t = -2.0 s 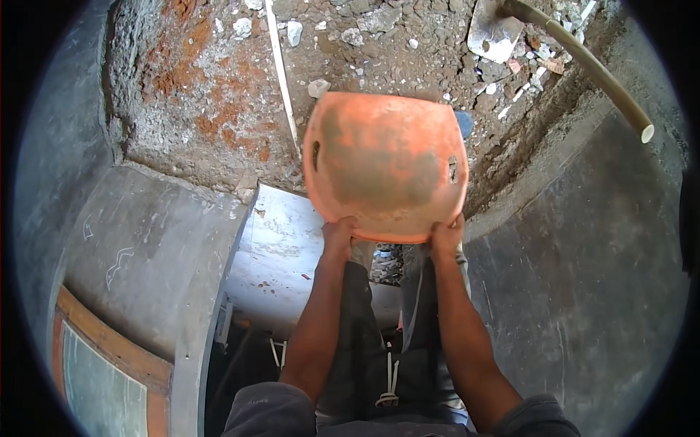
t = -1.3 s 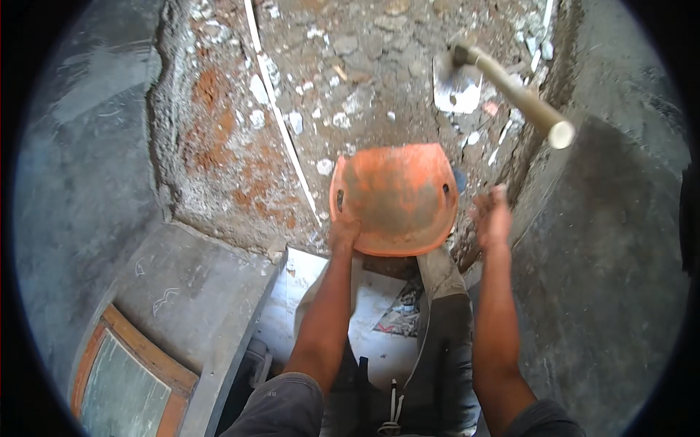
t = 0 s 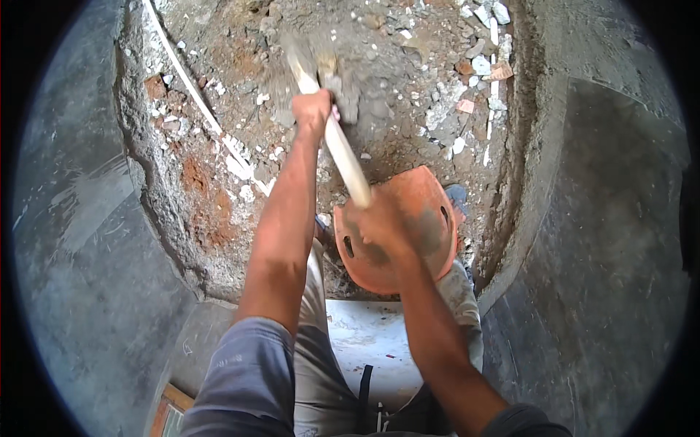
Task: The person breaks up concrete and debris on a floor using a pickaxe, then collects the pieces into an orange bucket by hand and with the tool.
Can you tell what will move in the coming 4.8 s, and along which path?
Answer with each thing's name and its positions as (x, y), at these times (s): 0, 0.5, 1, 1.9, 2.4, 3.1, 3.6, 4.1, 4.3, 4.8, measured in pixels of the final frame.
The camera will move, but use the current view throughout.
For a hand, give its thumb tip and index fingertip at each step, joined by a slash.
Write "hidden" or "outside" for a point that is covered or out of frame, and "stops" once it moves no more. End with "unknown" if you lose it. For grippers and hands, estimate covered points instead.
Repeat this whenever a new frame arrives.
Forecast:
wooden-handled hoe (pickaxe): (328, 122) (371, 246) (272, 65) (390, 244) (298, 144) (380, 278) (311, 98) (347, 209) (357, 267) (321, 151)
left hand: (330, 99)/(329, 106) (391, 259)/(366, 237) (271, 20)/(267, 26) (415, 269)/(408, 268) (306, 115)/(297, 118) (408, 289)/(402, 292) (299, 60)/(289, 65) (363, 192)/(363, 196) (382, 279)/(376, 277) (327, 110)/(312, 109)
right hand: (352, 213)/(358, 208) (393, 345)/(397, 338) (259, 97)/(262, 103) (386, 358)/(393, 357) (300, 197)/(305, 201) (398, 380)/(403, 376) (340, 147)/(352, 138) (390, 290)/(400, 277) (399, 365)/(409, 355) (331, 217)/(333, 219)

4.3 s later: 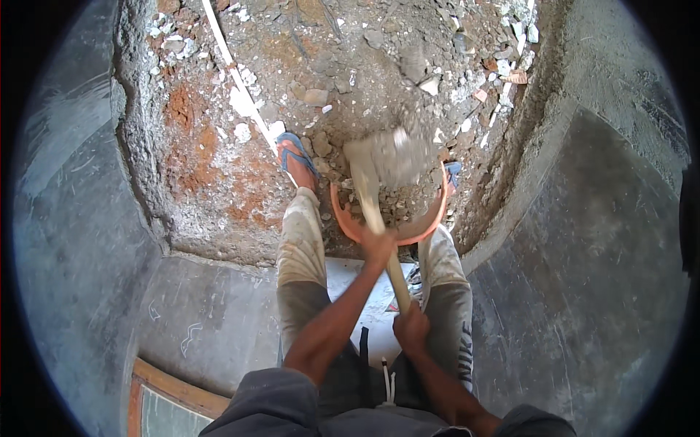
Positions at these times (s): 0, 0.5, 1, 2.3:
wooden-handled hoe (pickaxe): (374, 216) (368, 94) (403, 206) (165, 297)
left hand: (393, 230)/(386, 228) (374, 59)/(356, 54) (406, 197)/(394, 192) (162, 271)/(164, 273)
right hand: (401, 317)/(409, 307) (368, 161)/(368, 163) (412, 283)/(412, 287) unknown

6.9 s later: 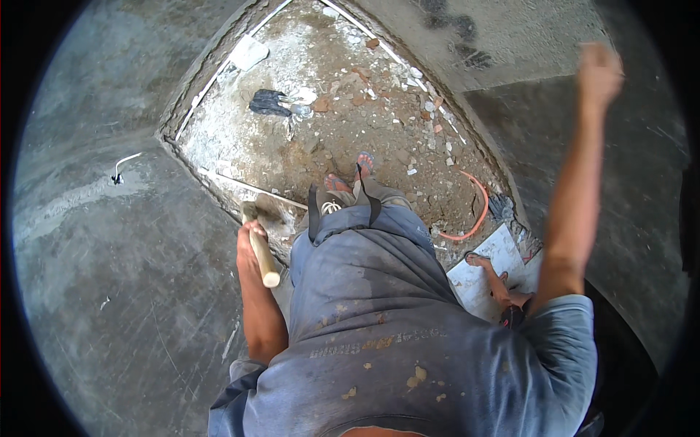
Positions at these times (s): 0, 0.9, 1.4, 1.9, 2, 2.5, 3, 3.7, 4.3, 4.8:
wooden-handled hoe (pickaxe): (258, 240) (351, 157) (380, 154) (381, 155) (384, 154) (382, 149) (387, 152) (393, 152) (390, 152) (367, 153)
right hand: (546, 55)/(549, 49) (357, 179)/(357, 171) (381, 163)/(384, 161) (385, 165)/(387, 164) (386, 163)/(388, 163) (382, 159)/(385, 158) (392, 159)/(393, 159) (395, 157)/(397, 156) (392, 158)/(394, 157) (371, 170)/(372, 168)

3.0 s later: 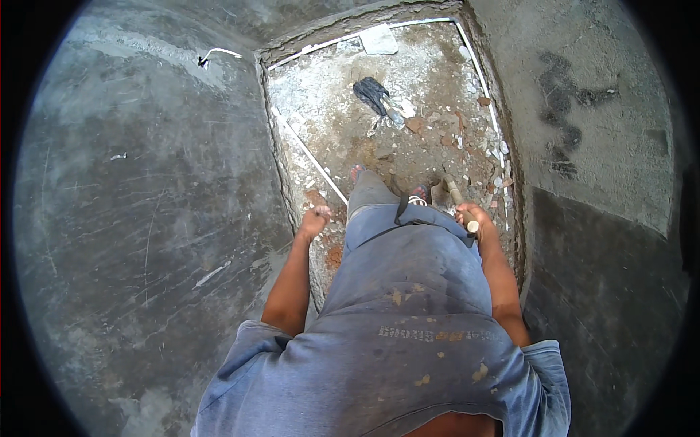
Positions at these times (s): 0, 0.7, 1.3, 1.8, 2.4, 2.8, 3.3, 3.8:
wooden-handled hoe (pickaxe): (457, 198) (460, 201) (458, 200) (444, 189) (330, 120) (312, 57) (317, 85) (332, 149)
left hand: (330, 214)/(330, 212) (315, 228)/(317, 225) (315, 225)/(317, 222) (352, 175)/(356, 173) (342, 106)/(338, 109) (311, 33)/(311, 36) (320, 77)/(317, 81) (343, 148)/(340, 149)
right hand: (458, 207)/(458, 207) (460, 206)/(461, 207) (458, 205)/(459, 205) (439, 205)/(439, 203) (357, 188)/(364, 182) (321, 82)/(324, 77) (316, 116)/(320, 117) (351, 200)/(356, 197)

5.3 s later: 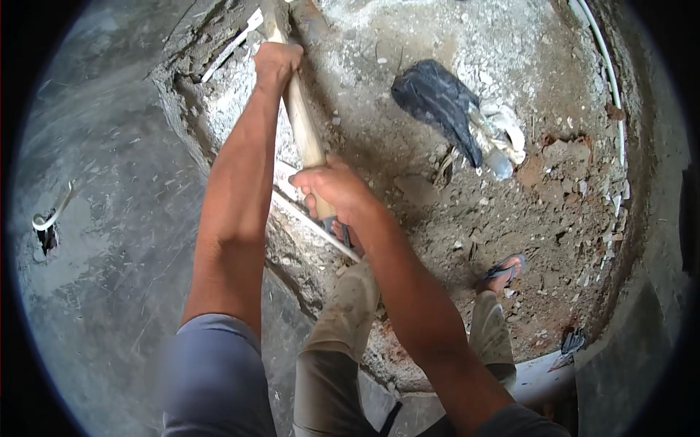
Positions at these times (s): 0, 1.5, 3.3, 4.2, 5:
wooden-handled hoe (pickaxe): (293, 93) (286, 89) hidden (366, 189) (421, 313)
left hand: (289, 56)/(285, 60) (304, 69)/(303, 84) unknown
right hand: (295, 182)/(304, 181) (347, 158)/(349, 142) (175, 112)/(171, 90) (385, 279)/(390, 271) (448, 389)/(457, 381)

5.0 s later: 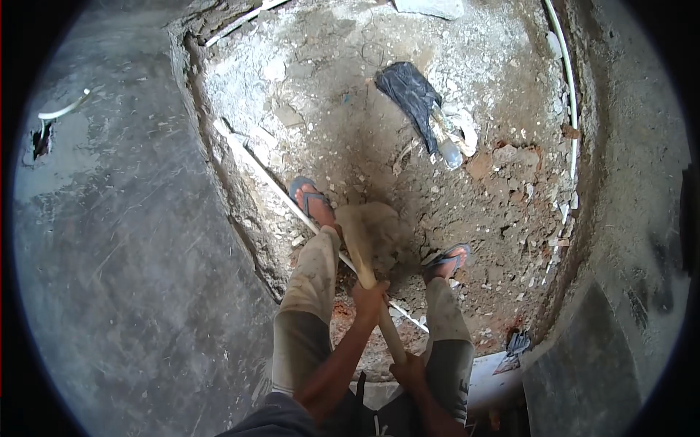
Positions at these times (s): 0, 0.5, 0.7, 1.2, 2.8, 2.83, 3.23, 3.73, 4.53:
wooden-handled hoe (pickaxe): (366, 273) (295, 68) (350, 164) (371, 260) (319, 119) (336, 120) (394, 239) (323, 62) (371, 244)
left hand: (383, 270)/(374, 268) (266, 33)/(259, 40) (351, 138)/(341, 139) (390, 264)/(384, 262) (335, 85)/(324, 86) (342, 89)/(329, 92) (398, 249)/(390, 245) (313, 0)/(307, 11) (393, 247)/(384, 247)
right hand: (392, 356)/(400, 349) (316, 140)/(323, 126) (358, 248)/(362, 247) (397, 343)/(402, 331) (329, 195)/(332, 196) (336, 200)/(338, 201) (375, 333)/(380, 333) (307, 131)/(318, 123) (394, 334)/(400, 329)

